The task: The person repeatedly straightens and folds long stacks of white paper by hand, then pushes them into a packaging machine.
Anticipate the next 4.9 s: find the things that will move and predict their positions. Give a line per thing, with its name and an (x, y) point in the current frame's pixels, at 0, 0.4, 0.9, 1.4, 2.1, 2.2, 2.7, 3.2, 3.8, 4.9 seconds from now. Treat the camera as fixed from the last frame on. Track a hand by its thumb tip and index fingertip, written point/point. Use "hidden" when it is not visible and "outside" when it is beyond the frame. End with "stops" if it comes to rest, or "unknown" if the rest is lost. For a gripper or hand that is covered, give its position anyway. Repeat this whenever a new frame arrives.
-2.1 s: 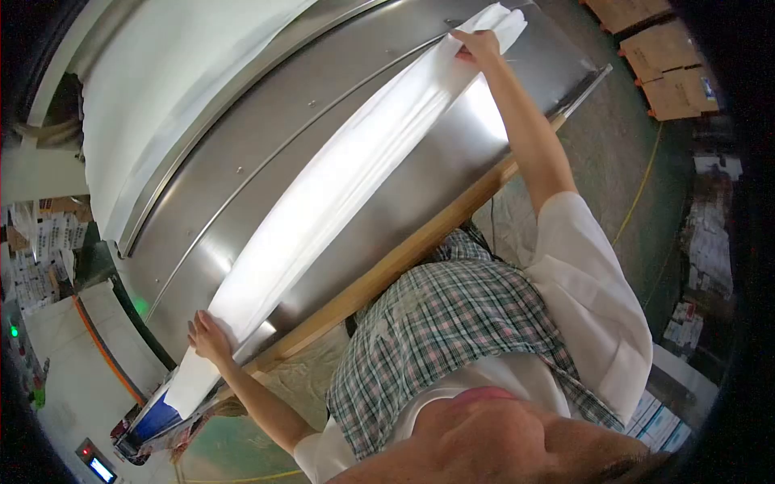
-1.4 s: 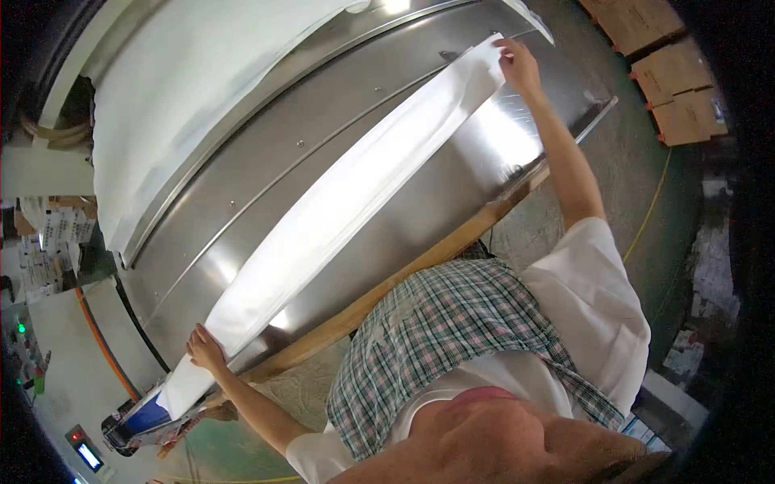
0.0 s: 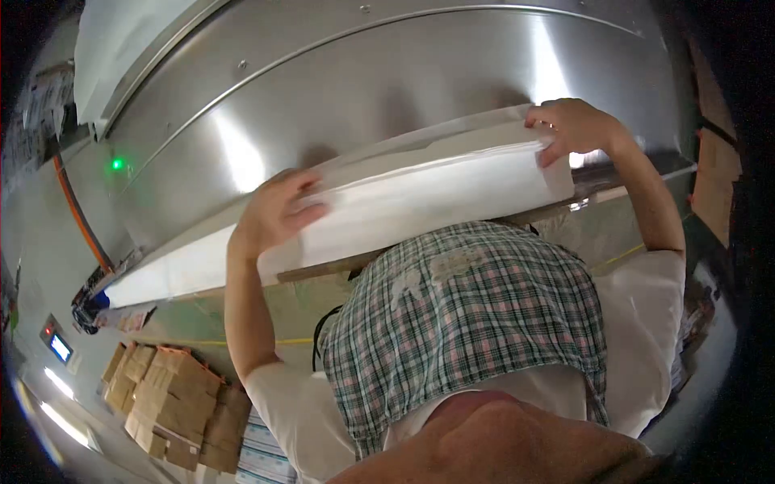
long white paper stack: (345, 212) (347, 215) (324, 228) (213, 293) (216, 341) (200, 361) outside hidden (106, 450) hidden
left hand: (324, 209)/(318, 181) (401, 198)/(389, 155) (395, 206)/(378, 154) (374, 201)/(357, 164) (265, 269)/(225, 243) (246, 291)/(206, 263) outside outside (172, 447)/(137, 427) (39, 135)/(48, 139)
right hand: (547, 164)/(534, 127) (432, 141)/(436, 137) (445, 144)/(449, 139) (548, 163)/(509, 118) (454, 206)/(441, 160) (445, 223)/(434, 174) outside unknown

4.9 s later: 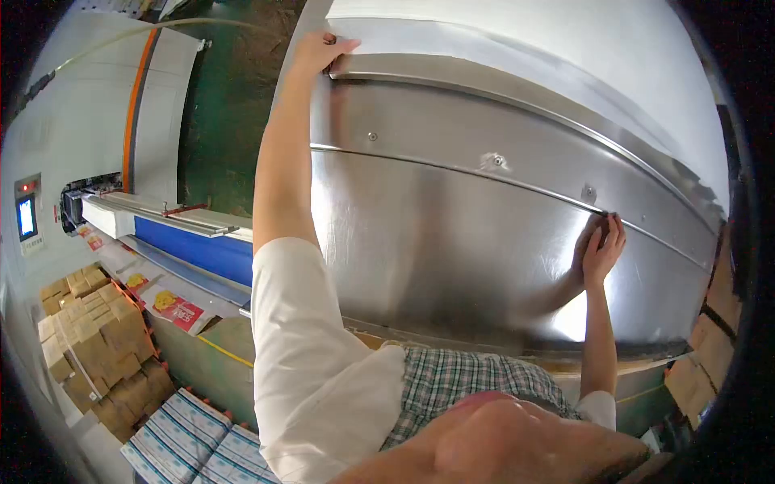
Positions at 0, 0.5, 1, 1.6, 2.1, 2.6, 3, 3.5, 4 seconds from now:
long white paper stack: hidden hidden hidden (515, 73) (543, 68) (545, 77) (606, 98) (621, 121) (636, 127)
left hand: (353, 45)/(333, 49) (329, 11)/(327, 6) outside (328, 8)/(334, 13) (492, 65)/(485, 17) (472, 81)/(467, 32) (451, 74)/(447, 22) (389, 71)/(401, 30) (385, 55)/(393, 20)
right hand: (602, 228)/(611, 215) (595, 224)/(603, 211) (591, 222)/(600, 209) (590, 221)/(598, 207) (591, 210)/(598, 198) (506, 40)/(507, 32) (645, 112)/(647, 102) (690, 187)/(690, 153) (695, 181)/(698, 168)

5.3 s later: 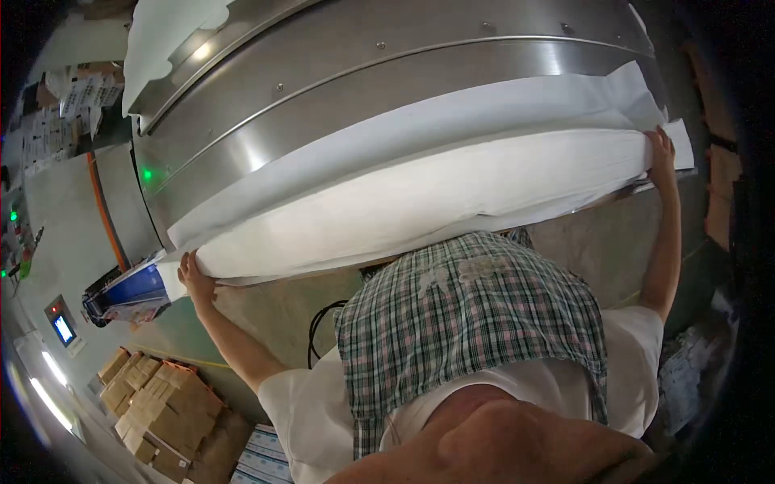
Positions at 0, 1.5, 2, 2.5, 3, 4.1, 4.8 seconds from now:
long white paper stack: (424, 194) (340, 169) (236, 216) (320, 212) (433, 130) (544, 93) (484, 161)
left hand: (205, 271)/(194, 251) (397, 185)/(385, 159) (185, 242)/(176, 234) (231, 172)/(229, 175) (178, 231)/(180, 237) (258, 177)/(246, 180) (489, 170)/(479, 140)
right hand: (652, 153)/(649, 131) (530, 121)/(524, 111) (436, 145)/(416, 135) (454, 153)/(434, 130) (556, 87)/(546, 65) (640, 59)/(644, 48) (586, 152)/(574, 127)

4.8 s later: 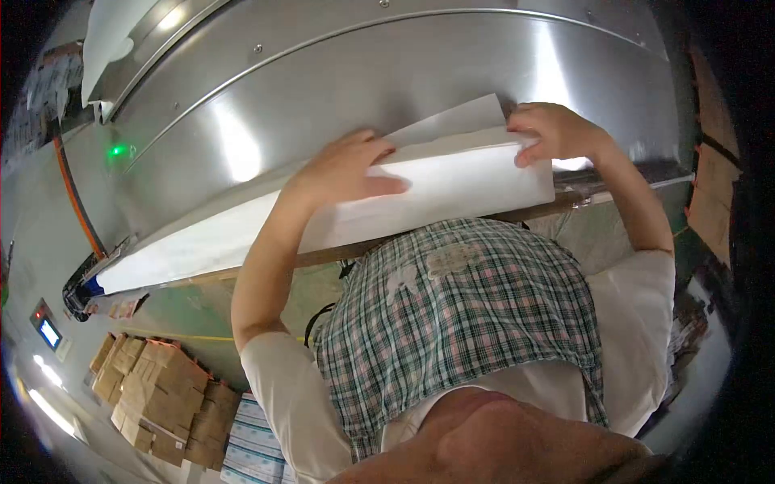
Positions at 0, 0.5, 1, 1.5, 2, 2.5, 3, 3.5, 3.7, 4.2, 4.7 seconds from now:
long white paper stack: (339, 212) (338, 202) (268, 226) (244, 288) (206, 308) (220, 319) (262, 321) (683, 391) stops
left hand: (394, 182)/(390, 147) (416, 200)/(404, 136) (409, 188)/(388, 137) (446, 206)/(400, 150) unknown
right hand: (522, 159)/(515, 126) (472, 133)/(478, 137) (523, 151)/(502, 127) (504, 165)/(489, 135) (489, 172)/(475, 138) (506, 191)/(491, 148) (661, 82)/(666, 81) (657, 68)/(661, 66) stops

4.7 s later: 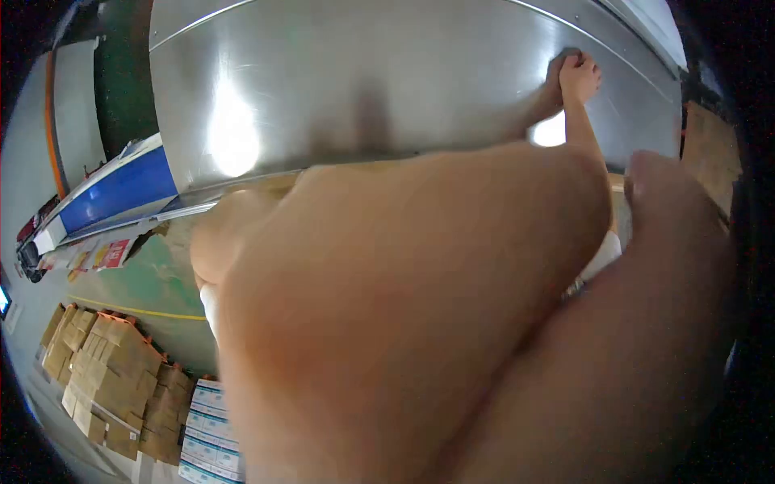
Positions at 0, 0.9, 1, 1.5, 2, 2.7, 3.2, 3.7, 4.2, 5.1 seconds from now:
long white paper stack: hidden hidden hidden hidden outside hidden outside outside outside (653, 86)

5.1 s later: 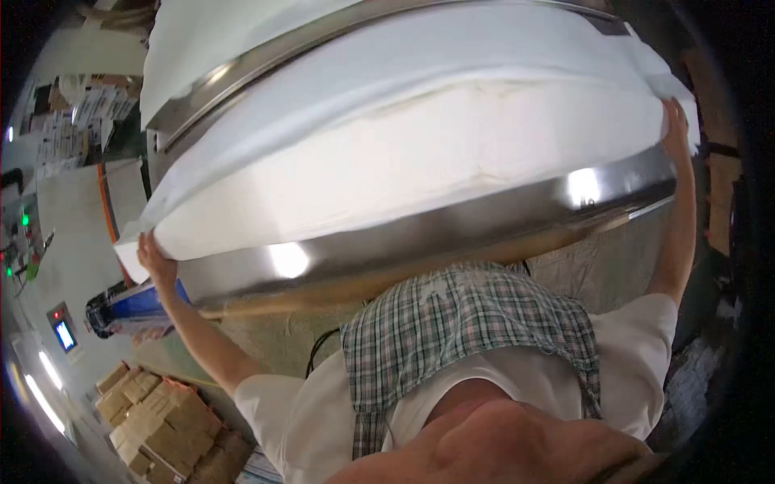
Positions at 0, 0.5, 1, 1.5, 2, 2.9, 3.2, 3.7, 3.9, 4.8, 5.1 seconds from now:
long white paper stack: (418, 157) (423, 224) (397, 155) (381, 160) (307, 199) (276, 211) (393, 175) (355, 147) (374, 130) (416, 123) (370, 158)
left hand: (169, 243)/(150, 229) (217, 289)/(202, 268) (203, 215)/(209, 204) (372, 217)/(372, 193) (231, 236)/(219, 226) (168, 212)/(168, 214) (225, 190)/(225, 195) (197, 220)/(195, 218) (218, 192)/(214, 192) (244, 184)/(236, 186) (227, 213)/(211, 207)
right hand: (667, 119)/(665, 97) (648, 170)/(644, 148) (646, 120)/(631, 108) (537, 84)/(522, 57) (406, 159)/(391, 155) (422, 180)/(408, 175) (484, 168)/(476, 149) (545, 85)/(544, 79) (587, 72)/(587, 66) (589, 57)/(595, 52) (564, 86)/(566, 80)

